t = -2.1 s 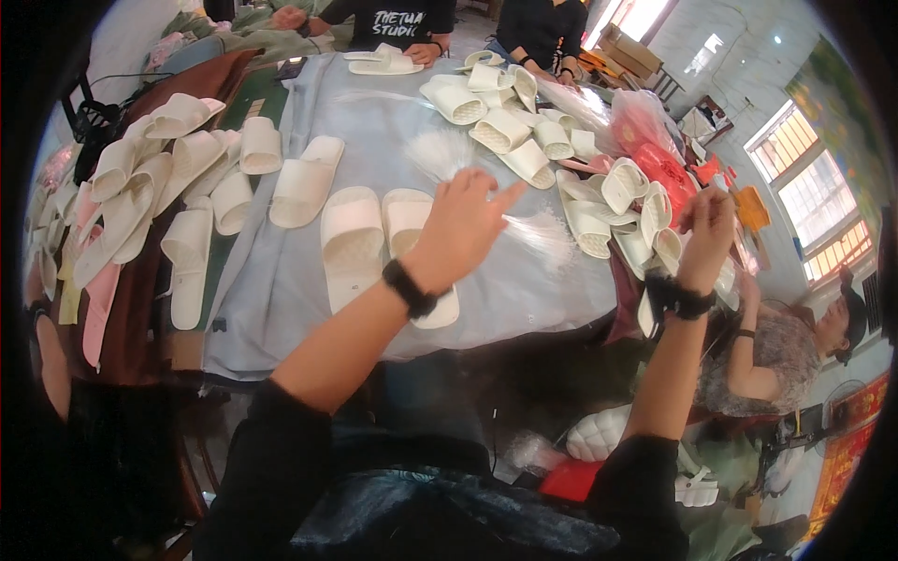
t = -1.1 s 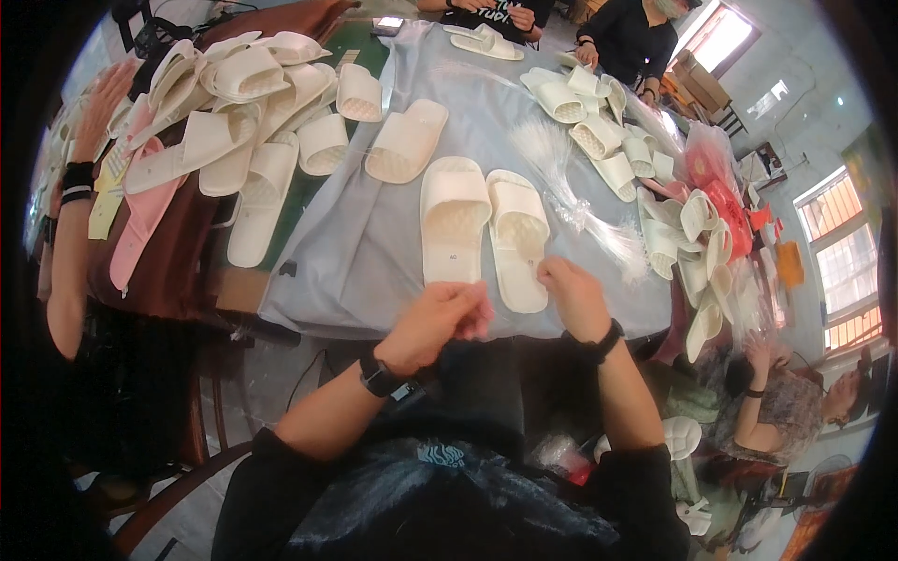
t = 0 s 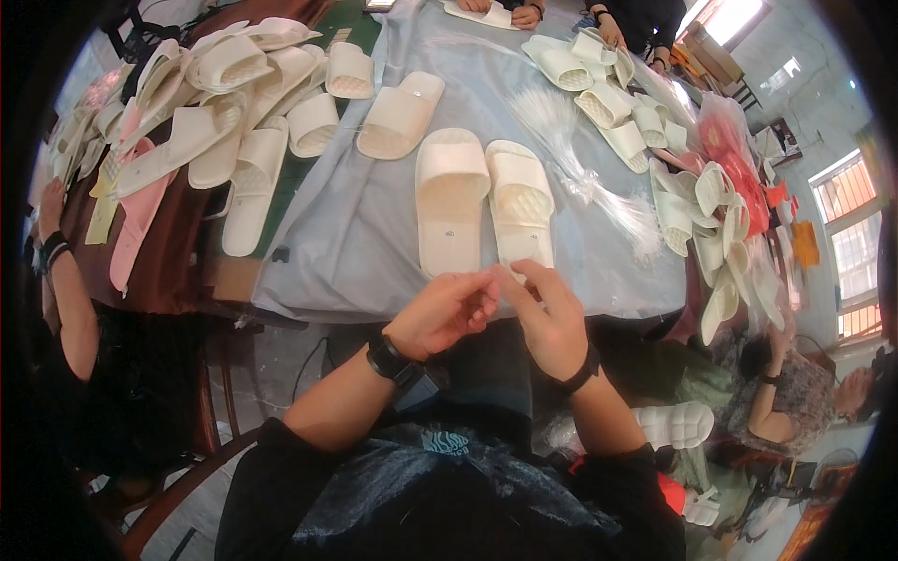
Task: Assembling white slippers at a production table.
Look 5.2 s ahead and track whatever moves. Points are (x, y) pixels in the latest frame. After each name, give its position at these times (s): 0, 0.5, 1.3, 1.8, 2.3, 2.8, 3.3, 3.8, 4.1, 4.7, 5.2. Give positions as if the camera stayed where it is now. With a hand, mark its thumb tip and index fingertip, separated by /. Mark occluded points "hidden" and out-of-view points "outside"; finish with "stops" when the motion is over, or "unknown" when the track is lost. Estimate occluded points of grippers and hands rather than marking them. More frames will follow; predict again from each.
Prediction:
thin clear plastic tie: (502, 273) (497, 295) (473, 222) hidden hidden hidden hidden hidden (508, 119) (493, 121) (498, 139)
left hand: (486, 271)/(489, 295) (482, 276)/(486, 304) (422, 210)/(428, 227) (460, 135)/(439, 124) (447, 133)/(446, 128) (455, 134)/(457, 128) (480, 141)/(484, 136) (477, 140)/(475, 137) (488, 120)/(486, 117) (471, 127)/(469, 126) (485, 140)/(486, 143)
right hand: (515, 305)/(506, 270) (507, 308)/(511, 303) (522, 228)/(529, 232) (507, 210)/(508, 208) (504, 206)/(504, 206) (501, 206)/(502, 208) (500, 206)/(503, 208) (504, 204)/(508, 206) (525, 129)/(530, 117) (512, 120)/(510, 126) (515, 123)/(506, 131)

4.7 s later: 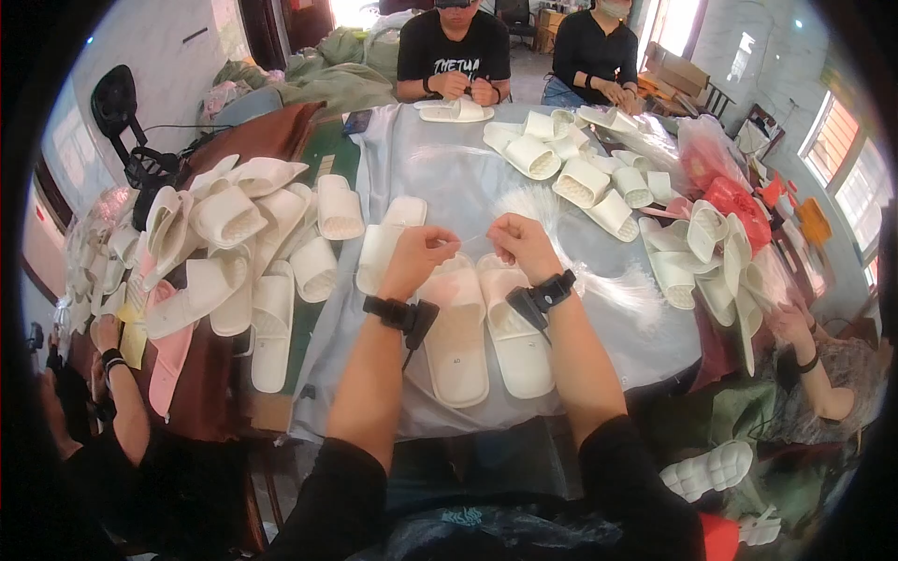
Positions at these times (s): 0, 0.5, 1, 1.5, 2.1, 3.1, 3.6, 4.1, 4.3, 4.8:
white slipper: (455, 334) (455, 334) (455, 334) (455, 334) (455, 334) (455, 334) (455, 334) (436, 327) (447, 325) (686, 198)
white slipper: (514, 328) (514, 328) (514, 328) (514, 328) (514, 328) (514, 328) (514, 328) (499, 303) (501, 300) (710, 211)
thin clear plastic tie: (473, 238) (481, 255) (480, 252) (481, 252) (482, 251) (479, 254) (487, 247) hidden hidden hidden
left hand: (454, 249)/(453, 246) (470, 258)/(472, 260) (467, 255)/(470, 257) (470, 255)/(472, 257) (473, 255)/(473, 256) (475, 257)/(476, 258) (468, 246)/(471, 249) (183, 332)/(185, 321) (184, 395)/(200, 392) (337, 372)/(340, 374)
right hand: (490, 234)/(489, 239) (493, 237)/(487, 246) (494, 240)/(488, 251) (493, 240)/(487, 251) (494, 242)/(489, 253) (488, 252)/(485, 260) (506, 233)/(499, 237) (470, 348)/(461, 316) (458, 334)/(468, 298) (695, 205)/(709, 186)

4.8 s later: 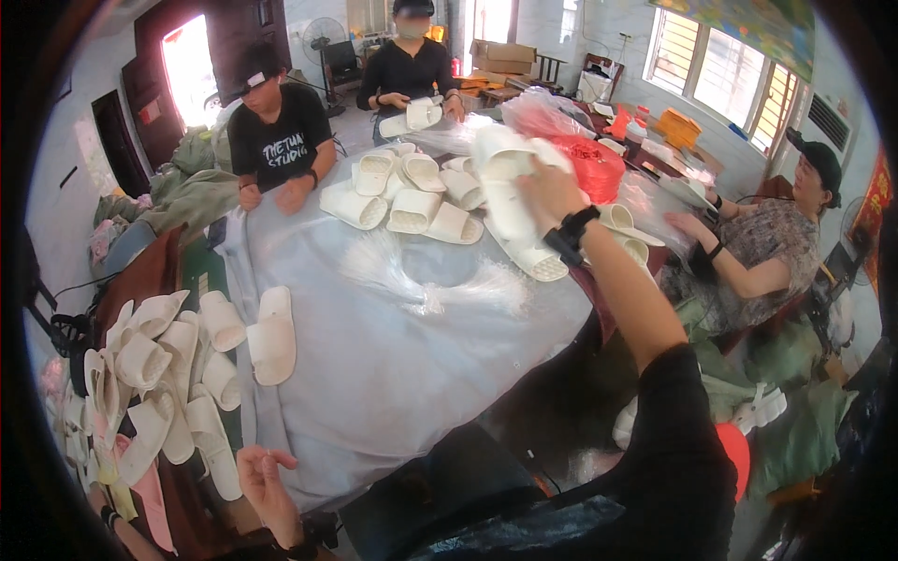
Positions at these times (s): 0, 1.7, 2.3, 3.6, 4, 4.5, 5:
white slipper: (272, 337) (272, 337) (272, 337) (337, 343) (337, 355) stops
white slipper: (220, 380) (236, 378) (250, 356) (297, 372) stops
left hand: (264, 453)/(269, 454) (236, 378)/(233, 346) (258, 346)/(270, 315) (340, 363)/(309, 346) (289, 487)/(276, 480) (268, 527)/(266, 521) (346, 533)/(345, 529)
right hand: (525, 182)/(536, 158) (461, 414)/(459, 424) (464, 413)/(460, 421) (500, 381)/(498, 387) (474, 385)/(472, 391) (426, 437)/(422, 441) (412, 543)/(414, 537)

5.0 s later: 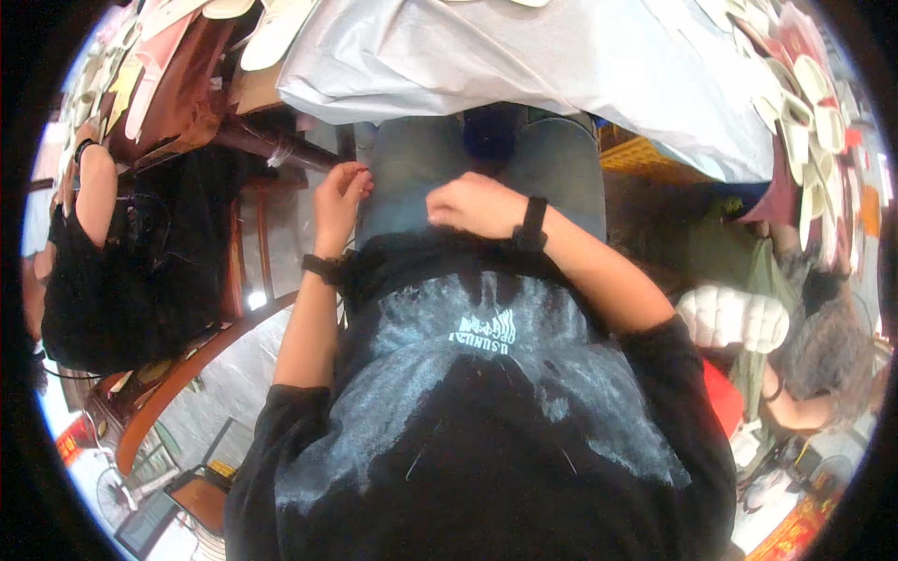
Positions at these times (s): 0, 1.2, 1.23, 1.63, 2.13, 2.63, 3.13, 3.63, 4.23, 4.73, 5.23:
white slipper: outside outside outside outside outside outside outside outside outside (590, 6) (603, 21)
white slipper: outside outside outside outside outside outside outside outside outside outside (516, 16)
left hand: (362, 174)/(364, 170) (389, 308)/(401, 288) (392, 308)/(402, 289) (387, 303)/(391, 289) (405, 268)/(417, 239) (388, 310)/(400, 278) (396, 296)/(404, 264) (392, 168)/(414, 160) outside outside (588, 15)/outside
right hand: (434, 220)/(439, 218) (431, 441)/(451, 413) (431, 441)/(451, 414) (423, 444)/(448, 407) (516, 137)/(536, 123) outside outside outside (686, 48)/(677, 66) (657, 85)/(666, 103) (669, 109)/(674, 127)

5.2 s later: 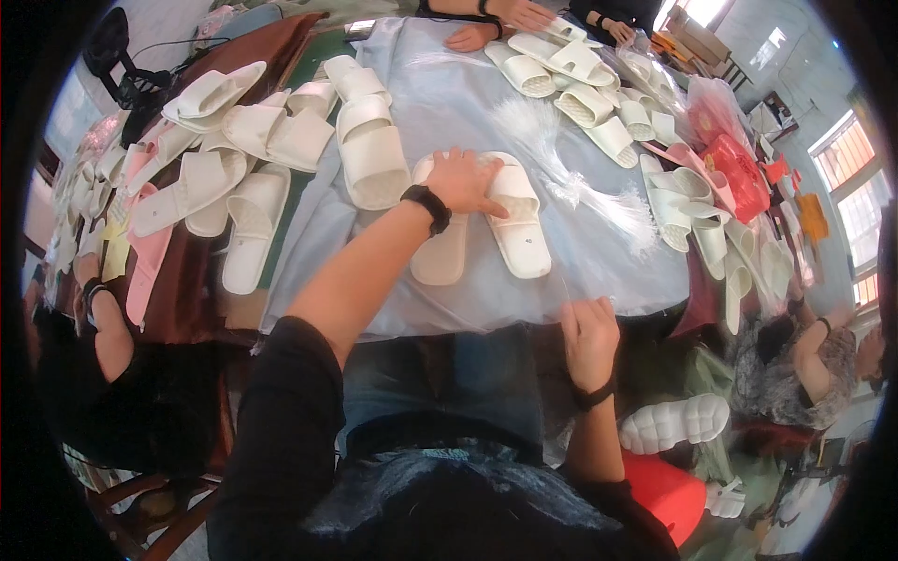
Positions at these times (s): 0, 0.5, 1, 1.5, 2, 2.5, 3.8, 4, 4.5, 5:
white slipper: (515, 215) (491, 234) (497, 233) (497, 233) (497, 233) (497, 233) (495, 226) (496, 225) (492, 225) (488, 222)
white slipper: (441, 231) (436, 255) (433, 239) stops
thin clear plastic tie: hidden hidden hidden hidden (504, 323) (481, 326) (458, 247) hidden hidden hidden
left hand: (500, 218)/(497, 163) (461, 229)/(469, 171) (416, 331)/(426, 286) (408, 332)/(413, 300) (469, 370)/(488, 332) (462, 323)/(465, 309) (428, 258)/(431, 243) (396, 206)/(397, 186) (426, 167)/(422, 166) (413, 166)/(420, 161)
right hand: (567, 307)/(573, 320) (587, 274)/(581, 282) (577, 76)/(567, 92) (718, 47)/(690, 41) (513, 321)/(524, 322) (494, 337)/(503, 329) (480, 270)/(488, 267) (483, 250)/(494, 251) (473, 237)/(478, 240) (473, 241)/(475, 242)

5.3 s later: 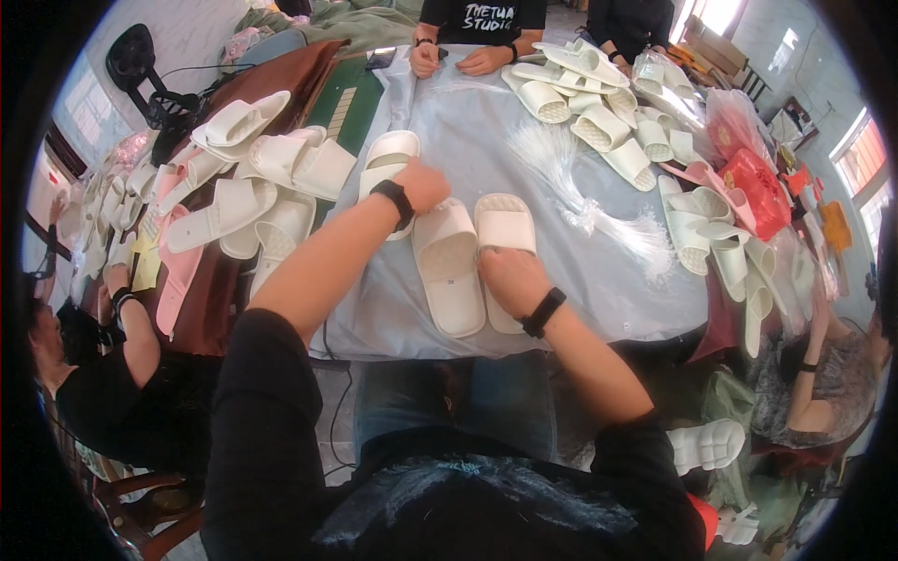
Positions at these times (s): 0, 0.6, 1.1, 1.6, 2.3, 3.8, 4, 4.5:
thin clear plastic tie: hidden hidden hidden hidden (477, 170) (473, 196) stops
left hand: (423, 206)/(428, 200) (477, 193)/(478, 194) (491, 199)/(492, 198) (487, 196)/(484, 193) (469, 178)/(468, 175) (472, 202)/(472, 209) stops
right hand: (492, 270)/(493, 270) (491, 269)/(494, 270) (486, 270)/(489, 269) (484, 265)/(492, 267) (473, 185)/(474, 184) (479, 194)/(483, 204) stops

